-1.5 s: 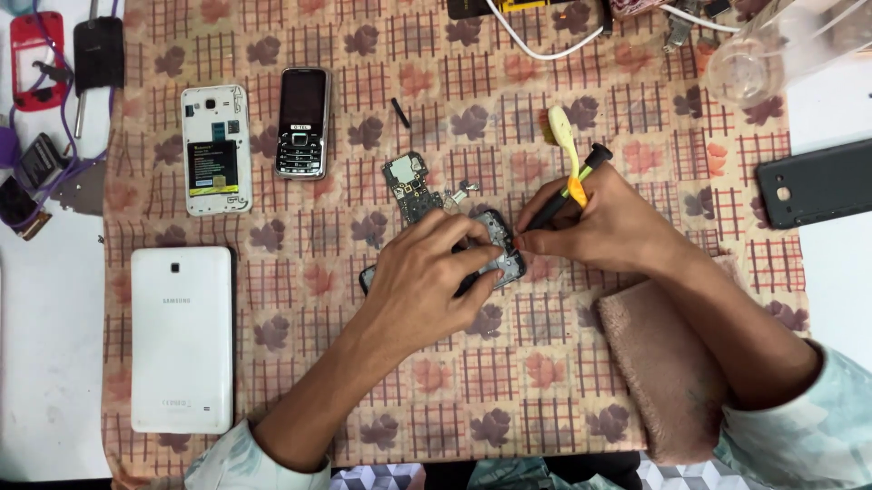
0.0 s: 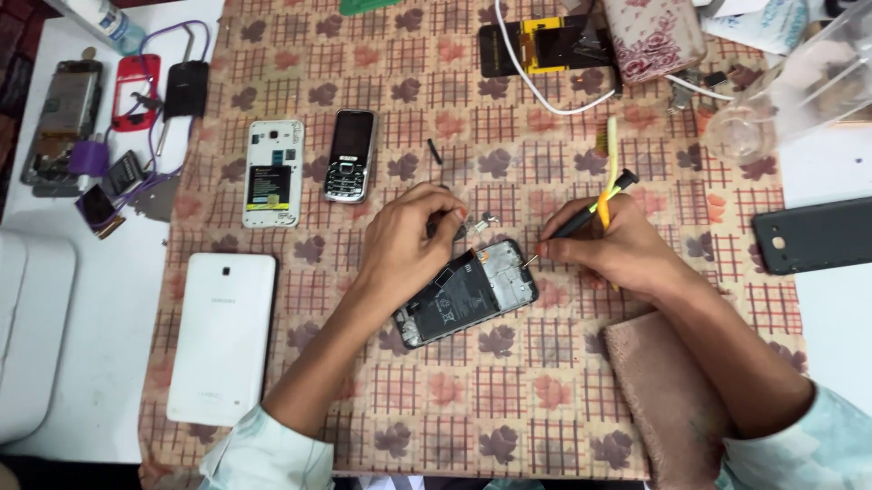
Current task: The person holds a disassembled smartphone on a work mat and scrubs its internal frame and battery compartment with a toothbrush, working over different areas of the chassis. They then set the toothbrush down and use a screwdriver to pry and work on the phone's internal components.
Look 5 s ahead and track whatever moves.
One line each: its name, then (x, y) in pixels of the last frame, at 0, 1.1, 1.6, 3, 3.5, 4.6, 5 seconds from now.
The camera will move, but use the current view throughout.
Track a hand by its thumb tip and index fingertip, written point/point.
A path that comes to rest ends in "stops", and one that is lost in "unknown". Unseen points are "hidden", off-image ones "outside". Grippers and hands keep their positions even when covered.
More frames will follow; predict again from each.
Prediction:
disassembled black smartphone chassis: (466, 293) (477, 296) (481, 288) (484, 295) (494, 296) stops
yellow toothbrush: (605, 201) (609, 190) (569, 305) (615, 208) stops
black and green screwdriver: (579, 219) (557, 202) (529, 235) stops
phone circuit board with silver shield: (442, 213) (442, 213) (442, 213) (531, 274) (540, 278) (529, 281) (528, 283)
left hand: (450, 216)/(459, 213) (495, 334)/(476, 257) (507, 326)/(485, 250) (527, 269)/(520, 232) (481, 270)/(500, 251) (501, 286)/(503, 259) (502, 287)/(504, 260)
right hand: (546, 251)/(544, 244) (585, 209)/(608, 189) (606, 342)/(566, 279) (564, 305)/(550, 240) (566, 313)/(555, 247) (563, 319)/(550, 266) (567, 319)/(552, 266)

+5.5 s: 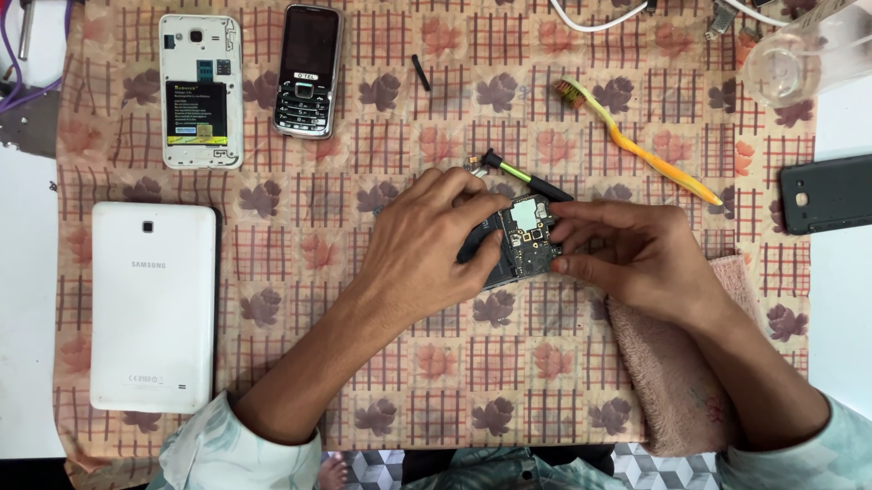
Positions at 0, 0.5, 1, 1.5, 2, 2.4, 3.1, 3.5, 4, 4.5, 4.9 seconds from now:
disassembled black smartphone chassis: (477, 252) (477, 254) (477, 253) (480, 253) (478, 248) (482, 247) (474, 224) (460, 211) (466, 216) (483, 233) (483, 246)
black and green screwdriver: (538, 184) (538, 184) (538, 184) (538, 184) (538, 184) (539, 182) (549, 158) (547, 142) (586, 118) (618, 159) (634, 164)
left hand: (489, 239)/(497, 206) (496, 239)/(502, 205) (504, 252)/(494, 205) (507, 255)/(497, 201) (511, 252)/(492, 199) (529, 281)/(506, 207) (508, 278)/(497, 174) (437, 312)/(377, 253) (500, 258)/(485, 172) (520, 272)/(500, 190) (513, 288)/(497, 198)
right hand: (565, 268)/(552, 213) (563, 268)/(553, 225) (559, 271)/(549, 238) (539, 276)/(541, 202) (543, 257)/(534, 209) (579, 213)/(575, 187) (581, 171)/(584, 150) (570, 151)/(573, 130) (592, 137)/(582, 137) (593, 190)/(592, 175) (595, 202)/(691, 104)

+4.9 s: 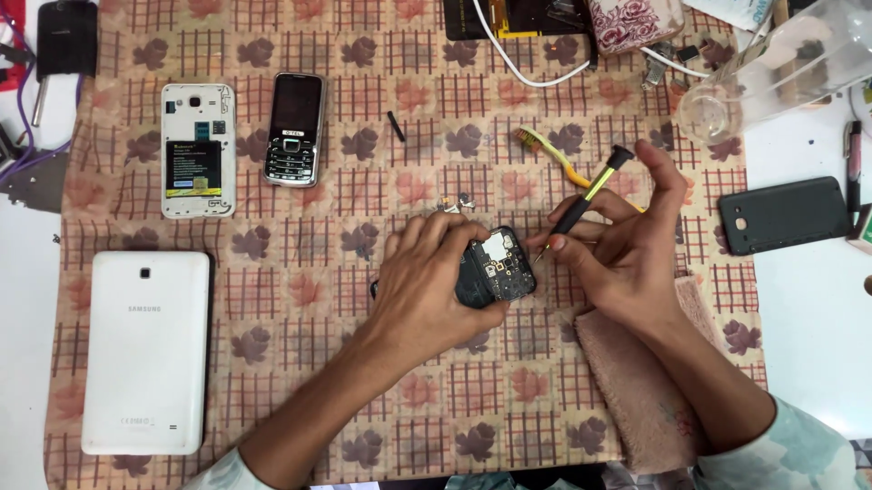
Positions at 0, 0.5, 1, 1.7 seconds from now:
black and green screwdriver: (579, 206) (574, 210) (576, 201) (604, 190)
left hand: (492, 318)/(473, 234) (506, 311)/(474, 229) (511, 309)/(486, 250) (483, 319)/(479, 203)
right hand: (561, 235)/(633, 149) (557, 239)/(623, 152) (559, 230)/(619, 146) (592, 214)/(622, 167)

